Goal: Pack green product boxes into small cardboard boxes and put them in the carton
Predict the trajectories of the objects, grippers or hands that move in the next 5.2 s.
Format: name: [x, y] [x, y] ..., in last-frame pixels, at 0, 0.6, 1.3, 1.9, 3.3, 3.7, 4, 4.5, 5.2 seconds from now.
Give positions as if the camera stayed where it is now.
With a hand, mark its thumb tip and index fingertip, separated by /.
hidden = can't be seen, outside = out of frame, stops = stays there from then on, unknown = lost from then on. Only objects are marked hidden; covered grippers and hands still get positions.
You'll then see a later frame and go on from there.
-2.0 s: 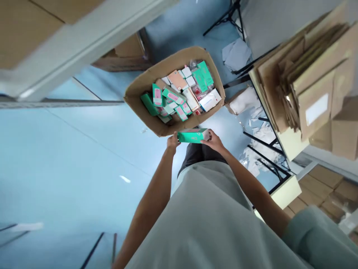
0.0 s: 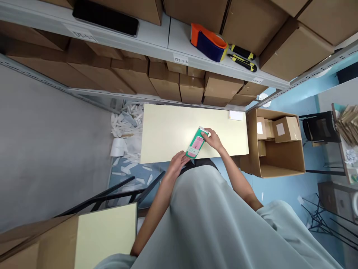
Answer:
green product box: [197, 143] [193, 141] [196, 137] [190, 138] [192, 143] [193, 143] [187, 142] [196, 141] [193, 143]
left hand: [186, 151]/[185, 151] [190, 155]/[187, 152] [183, 155]/[187, 156] [185, 154]/[182, 142] unknown
right hand: [201, 132]/[203, 130] [202, 129]/[202, 129] [209, 118]/[199, 116] [203, 121]/[200, 115] [202, 130]/[201, 120] [197, 130]/[199, 122] [205, 129]/[202, 118] [200, 128]/[202, 121] [205, 130]/[203, 119]

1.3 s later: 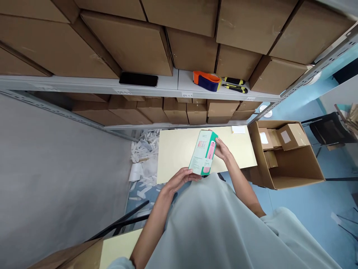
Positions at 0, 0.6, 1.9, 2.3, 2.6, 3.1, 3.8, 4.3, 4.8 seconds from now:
green product box: [204, 152] [199, 154] [201, 158] [202, 158] [197, 158] [204, 156] [201, 158] [199, 156] [203, 159]
left hand: [194, 170]/[198, 171] [196, 168]/[192, 159] unknown
right hand: [213, 135]/[205, 135] [208, 138]/[206, 134] [208, 146]/[206, 137] [204, 146]/[206, 139] [210, 145]/[207, 136] [206, 145]/[208, 139] [210, 145]/[208, 137] [207, 143]/[208, 138] [207, 145]/[208, 140]

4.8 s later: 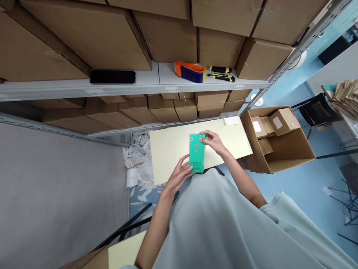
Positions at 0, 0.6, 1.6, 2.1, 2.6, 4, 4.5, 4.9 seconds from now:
green product box: [197, 153] [187, 162] [205, 155] [174, 146] hidden [158, 144] stops
left hand: [192, 165]/[190, 156] [179, 141]/[187, 149] [193, 152]/[192, 151] [176, 153]/[169, 150] unknown
right hand: [198, 139]/[199, 134] [186, 176]/[184, 173] unknown

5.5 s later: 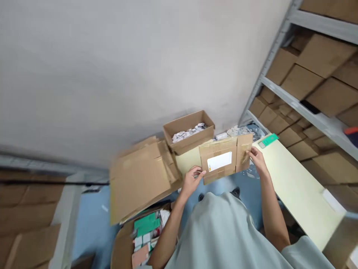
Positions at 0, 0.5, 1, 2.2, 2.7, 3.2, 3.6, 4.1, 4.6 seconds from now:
small cardboard box with white label: [225, 158] [281, 168] [290, 165] [292, 159] [292, 159] [290, 157] [287, 159] [292, 153] [292, 153]
orange and blue tape dispenser: [352, 136] [352, 136] [352, 136] [352, 136] [352, 136] [352, 136] [352, 136] [352, 136] [346, 132]
left hand: [206, 171]/[202, 173] [265, 156]/[263, 155] [280, 153]/[280, 152] [287, 156]/[288, 153] [285, 151]/[287, 151] [285, 150]/[285, 151] [282, 152]/[282, 153] [291, 150]/[293, 152] [341, 132]/[344, 134]
right hand: [245, 151]/[245, 147] [310, 183]/[305, 183] [311, 181]/[307, 182] [294, 163]/[294, 164] [302, 171]/[301, 170] [298, 168]/[296, 167] [293, 170]/[292, 168] [299, 164]/[304, 162] [346, 135]/[352, 135]

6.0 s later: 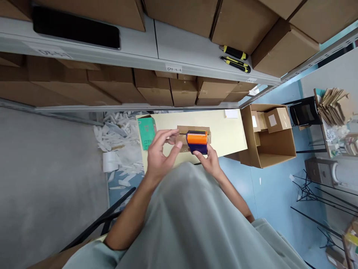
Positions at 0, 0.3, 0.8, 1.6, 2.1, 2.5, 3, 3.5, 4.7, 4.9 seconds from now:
orange and blue tape dispenser: [197, 142] [195, 146] [197, 151] [191, 161] [193, 151] [194, 137] [189, 132] [187, 132] [196, 135] [211, 134]
left hand: [181, 142]/[182, 133] [185, 138]/[185, 133] [187, 144]/[189, 146] [178, 152]/[177, 155] [180, 145]/[179, 149] unknown
right hand: [192, 151]/[193, 145] [192, 157]/[195, 153] [194, 163]/[197, 157] [191, 169]/[198, 166] [194, 158]/[203, 155] [196, 142]/[206, 143] [191, 137]/[199, 139] [188, 137]/[197, 139] [194, 141]/[202, 141] [208, 140]/[217, 143]

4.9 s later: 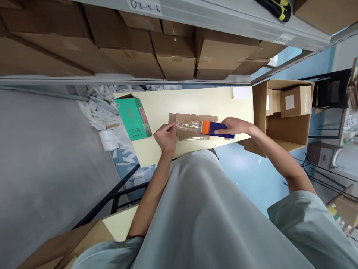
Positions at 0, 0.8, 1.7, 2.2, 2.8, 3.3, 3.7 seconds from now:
orange and blue tape dispenser: [216, 129] [237, 128] [250, 22] hidden outside stops
left hand: [177, 124]/[177, 123] [180, 123]/[177, 121] [216, 74]/[223, 48] [201, 28]/outside unknown
right hand: [212, 135]/[223, 138] [230, 133]/[237, 132] [230, 69]/[225, 62] outside [211, 130]/[218, 122] [213, 124]/[215, 121] [217, 125]/[218, 121]

